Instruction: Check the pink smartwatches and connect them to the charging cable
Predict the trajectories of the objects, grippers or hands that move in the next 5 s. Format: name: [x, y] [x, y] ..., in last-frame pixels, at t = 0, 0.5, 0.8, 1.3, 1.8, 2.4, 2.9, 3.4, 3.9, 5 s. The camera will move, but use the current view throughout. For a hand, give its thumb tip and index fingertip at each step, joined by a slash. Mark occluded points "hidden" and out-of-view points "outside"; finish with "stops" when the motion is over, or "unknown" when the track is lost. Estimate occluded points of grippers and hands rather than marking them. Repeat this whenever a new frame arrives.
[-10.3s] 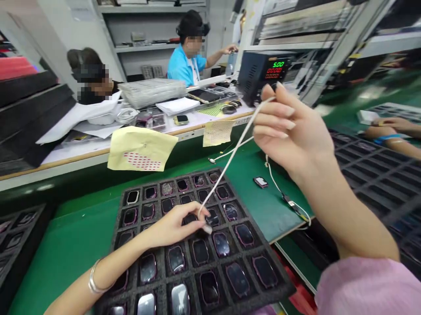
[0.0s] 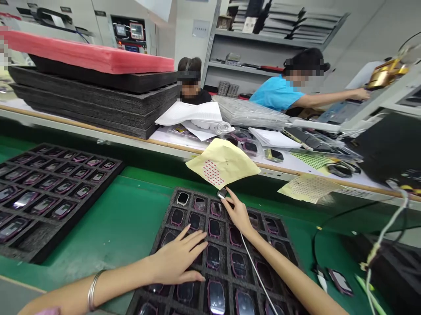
white charging cable with black puck: [247, 251] [198, 249] [175, 221] [170, 239] [186, 266] [180, 266] [180, 269] [181, 265] [181, 266] [183, 268]
pale gold smartwatch: [183, 199] [183, 199] [180, 197] [176, 194] [185, 217] [182, 224] [182, 227] [182, 224] [181, 225] [182, 199]
left hand: [202, 279]/[209, 243] [192, 202]/[192, 209] [183, 195]/[178, 202] [176, 209]/[182, 214] [191, 235]/[189, 224] [188, 225]/[187, 230] [187, 229]/[187, 232] [186, 228]/[188, 230] [186, 228]/[187, 226] [190, 233]/[189, 227]
right hand: [224, 199]/[225, 187] [185, 216]/[184, 191] [186, 185]/[183, 186] [179, 195]/[177, 190] [184, 226]/[182, 211] [181, 236]/[180, 216] [181, 240]/[179, 217] [187, 231]/[180, 217] [183, 232]/[179, 216] [198, 207]/[198, 201]

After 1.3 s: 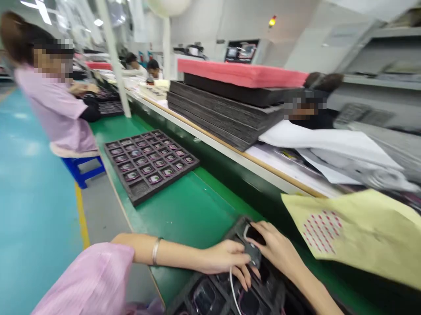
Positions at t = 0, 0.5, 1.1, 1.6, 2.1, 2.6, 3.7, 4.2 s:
white charging cable with black puck: [232, 284] outside outside outside outside outside outside outside
pale gold smartwatch: [251, 233] [265, 276] [257, 281] [255, 284] [257, 281] [249, 278] [251, 241] [251, 241]
pink-purple smartwatch: [305, 264] [305, 264] [305, 264] [305, 264] [305, 264] [305, 264] [277, 261] [273, 282]
left hand: [255, 256]/[252, 264] [264, 306]/[258, 284] [263, 289]/[253, 289] [259, 292]/[252, 292] [260, 290]/[255, 292] [254, 287]/[253, 284] [261, 300]/[257, 288] [266, 313]/[260, 295]
right hand: [249, 234]/[247, 226] [254, 283]/[254, 260] [245, 292]/[251, 264] [247, 299]/[250, 265] [262, 298]/[254, 268] [249, 289]/[251, 265] [271, 268]/[273, 260] [264, 294]/[266, 270]

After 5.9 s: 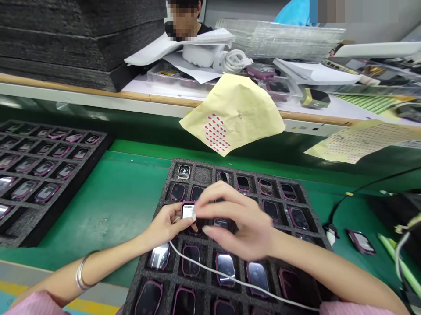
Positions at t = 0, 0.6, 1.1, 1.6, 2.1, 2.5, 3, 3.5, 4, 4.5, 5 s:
white charging cable with black puck: [191, 261] [188, 259] [187, 259] [189, 263] [191, 266] [193, 264] [188, 262] [186, 260] [186, 260] [177, 254] [168, 248]
pink-purple smartwatch: [189, 212] [190, 215] [189, 214] [200, 179] [199, 173] stops
pink-purple smartwatch: [223, 178] [223, 178] [223, 178] [223, 178] [224, 179] [208, 200] [189, 211] [190, 215] [191, 213] [186, 211] [182, 208]
left hand: [196, 218]/[195, 217] [195, 219]/[195, 216] [195, 220]/[196, 215] [201, 230]/[197, 214] [200, 227]/[199, 215] [204, 227]/[201, 213] [197, 214]/[196, 211] [195, 221]/[196, 218] [199, 219]/[197, 217] unknown
right hand: [206, 233]/[195, 214] [194, 222]/[188, 203] [194, 220]/[188, 202] [195, 190]/[197, 175] [224, 183]/[221, 173] [209, 206]/[205, 189] [192, 218]/[186, 202] [191, 225]/[185, 205] [193, 221]/[187, 206] unknown

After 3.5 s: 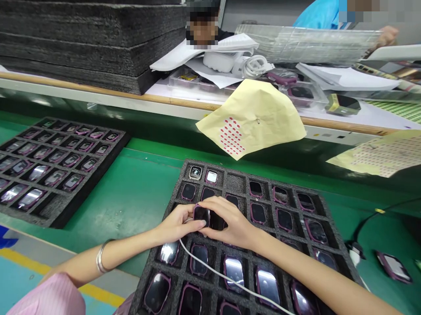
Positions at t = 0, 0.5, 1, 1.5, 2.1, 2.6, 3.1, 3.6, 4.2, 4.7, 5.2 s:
white charging cable with black puck: [196, 260] [195, 260] [187, 252] [179, 245] [195, 260] [194, 260] [197, 258] [197, 260] [197, 260] [198, 261] [199, 264]
pink-purple smartwatch: [202, 216] [202, 214] [197, 212] [192, 209] [200, 216] [199, 224] [201, 214] stops

